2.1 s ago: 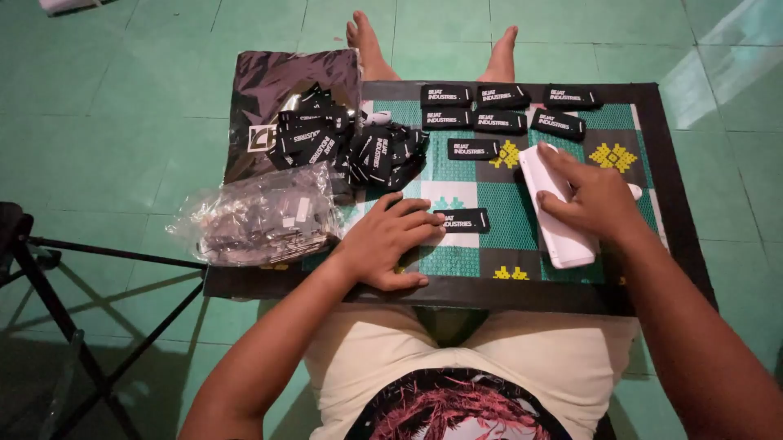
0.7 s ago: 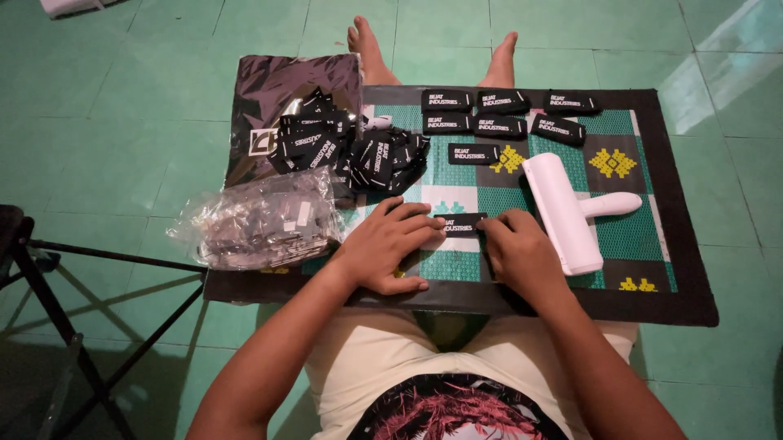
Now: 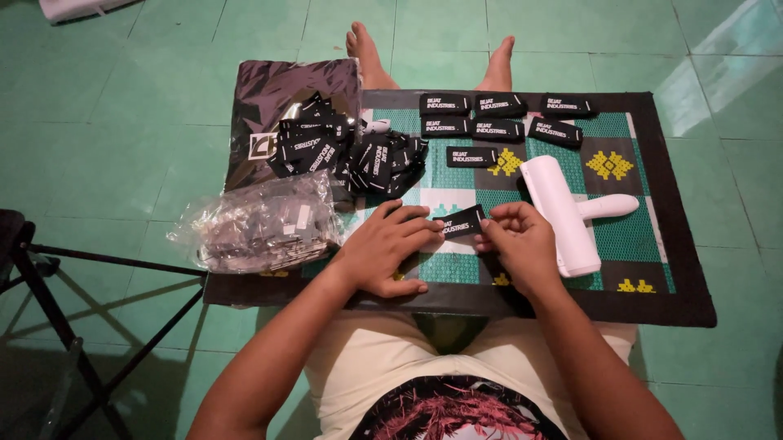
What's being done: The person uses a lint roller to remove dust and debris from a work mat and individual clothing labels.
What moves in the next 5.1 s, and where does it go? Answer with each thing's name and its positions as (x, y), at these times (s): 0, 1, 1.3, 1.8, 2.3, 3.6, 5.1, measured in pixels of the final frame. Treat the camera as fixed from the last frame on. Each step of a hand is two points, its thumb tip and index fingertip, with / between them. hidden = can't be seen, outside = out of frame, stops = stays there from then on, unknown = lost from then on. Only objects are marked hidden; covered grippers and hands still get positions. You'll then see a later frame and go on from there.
black clothing label: (459, 224) (450, 252) (447, 255) (449, 258) (453, 257) (452, 235) (453, 231)
left hand: (430, 293)/(438, 243) (455, 248)/(454, 224) (455, 250)/(452, 230) (451, 239)/(451, 235) (446, 231)/(449, 236) (419, 223)/(423, 227) (421, 260)/(427, 240)
right hand: (484, 223)/(493, 215) (474, 239)/(480, 221) (470, 238)/(475, 224) (467, 243)/(472, 227) (468, 243)/(463, 238) (470, 239)/(472, 232) (478, 236)/(470, 223)

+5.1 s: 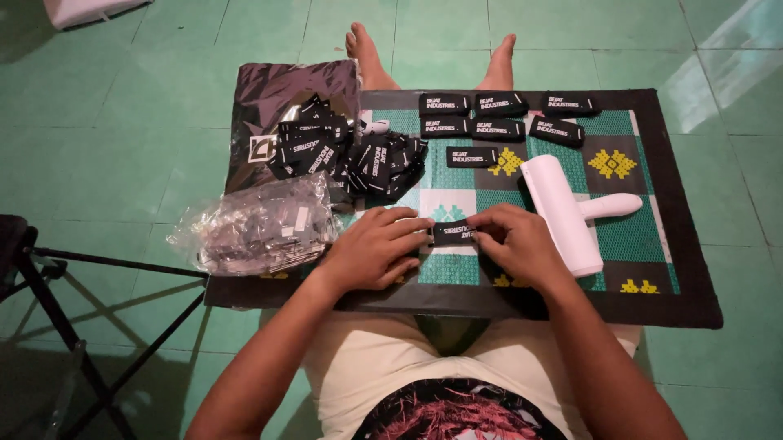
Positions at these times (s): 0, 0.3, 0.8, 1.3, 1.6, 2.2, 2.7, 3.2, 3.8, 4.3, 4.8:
white lint roller: (569, 213) (569, 213) (569, 213) (569, 213) (569, 213) (564, 214) (549, 221) (477, 246) (474, 243) (473, 243) (498, 248)
black clothing label: (453, 231) (453, 230) (452, 232) (455, 231) (454, 231) (455, 231) (455, 232) (436, 234) (434, 236) (435, 236) (447, 234)
left hand: (420, 260)/(427, 240) (424, 265)/(429, 245) (426, 273)/(430, 249) (425, 278)/(432, 249) stops
right hand: (479, 236)/(470, 223) (479, 233)/(470, 219) (477, 234)/(471, 224) (479, 237)/(477, 222) (484, 237)/(476, 219) (543, 206)/(569, 157) (528, 221)/(538, 165) (449, 255)/(451, 206) (447, 252)/(440, 212) (449, 248)/(440, 209) (470, 254)/(464, 210)

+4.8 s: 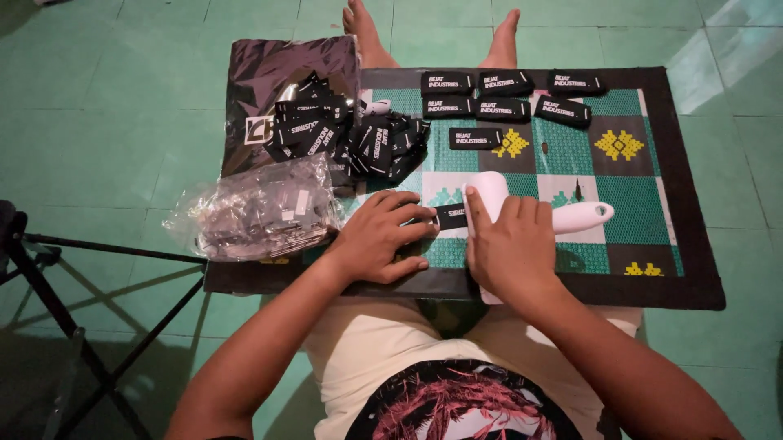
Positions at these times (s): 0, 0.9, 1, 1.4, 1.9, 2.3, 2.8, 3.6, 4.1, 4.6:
white lint roller: (505, 230) (483, 217) (481, 220) (496, 219) (555, 214) (498, 227) (495, 232) (545, 225) (483, 230) (505, 233)
right hand: (476, 236)/(470, 192) (455, 223)/(448, 180) (454, 223)/(446, 183) (468, 225)/(461, 185) (519, 216)/(520, 173) (463, 234)/(463, 189) (463, 237)/(460, 198) (507, 224)/(512, 182) (451, 236)/(448, 195) (472, 236)/(470, 193)

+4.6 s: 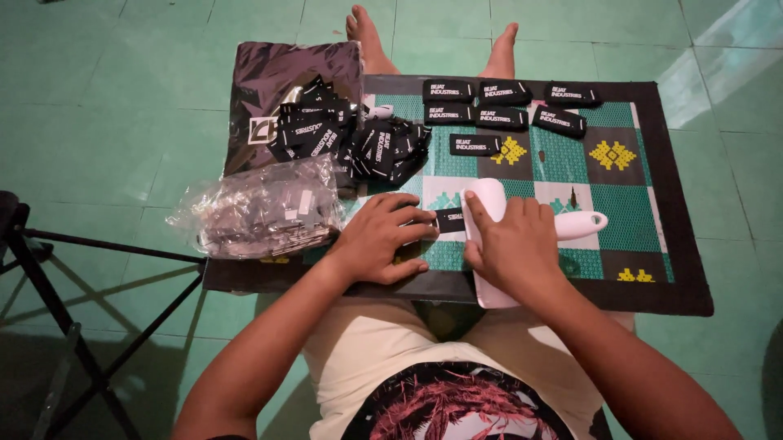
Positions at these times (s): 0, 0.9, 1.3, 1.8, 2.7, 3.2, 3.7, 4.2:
white lint roller: (503, 237) (484, 226) (498, 229) (533, 229) (485, 230) (493, 231) (511, 231) (543, 222)
right hand: (471, 240)/(470, 197) (454, 228)/(449, 185) (469, 232)/(464, 194) (502, 231)/(499, 194) (461, 238)/(447, 196) (466, 237)/(454, 194) (482, 234)/(476, 194) (508, 215)/(512, 174)

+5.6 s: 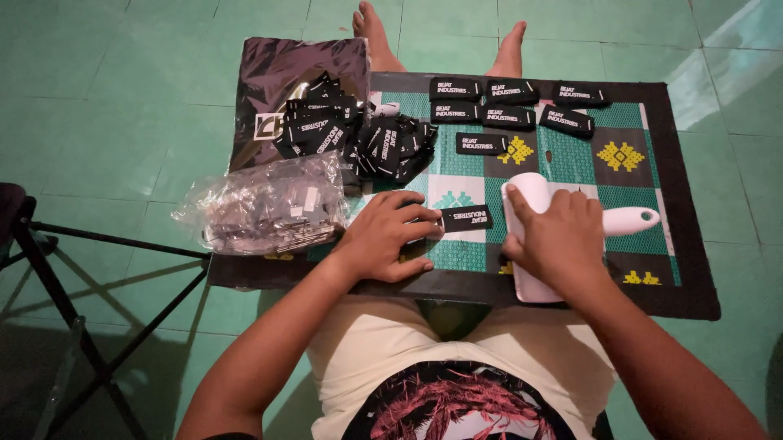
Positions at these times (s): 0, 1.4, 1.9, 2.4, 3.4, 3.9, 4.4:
white lint roller: (546, 233) (529, 232) (527, 227) (491, 232) (551, 233) (490, 230) (507, 233)
black clothing label: (465, 218) (464, 218) (463, 219) (448, 221) (465, 219) (446, 220) (456, 219)
right hand: (514, 232)/(511, 192) (497, 236)/(493, 193) (493, 227)/(491, 185) (462, 237)/(455, 195) (517, 229)/(522, 186) (456, 233)/(453, 192) (475, 237)/(471, 194)

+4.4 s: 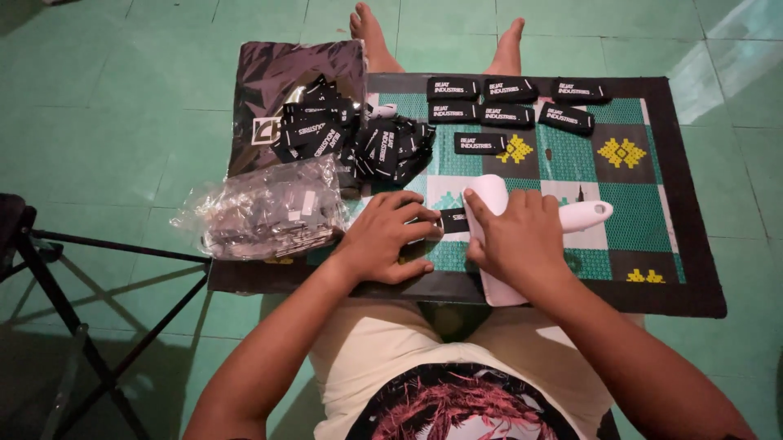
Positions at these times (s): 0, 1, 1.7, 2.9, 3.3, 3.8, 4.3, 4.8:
white lint roller: (507, 233) (584, 202) (590, 199) stops
black clothing label: (455, 220) (466, 218) (464, 219) (464, 213) (460, 214) (460, 234) (484, 189) (504, 144)
left hand: (436, 269)/(434, 238) (434, 264)/(442, 237) (435, 270)/(435, 238) (433, 267)/(437, 237) (435, 267)/(436, 236) (475, 232)/(483, 208) (485, 164)/(488, 140) (483, 138)/(484, 118)
right hand: (475, 237)/(469, 194) (565, 206)/(567, 147) (495, 227)/(490, 219) (490, 217)/(500, 206) (479, 215)/(490, 209) (482, 239)/(494, 217) (480, 220)/(486, 205) (532, 150)/(532, 148)

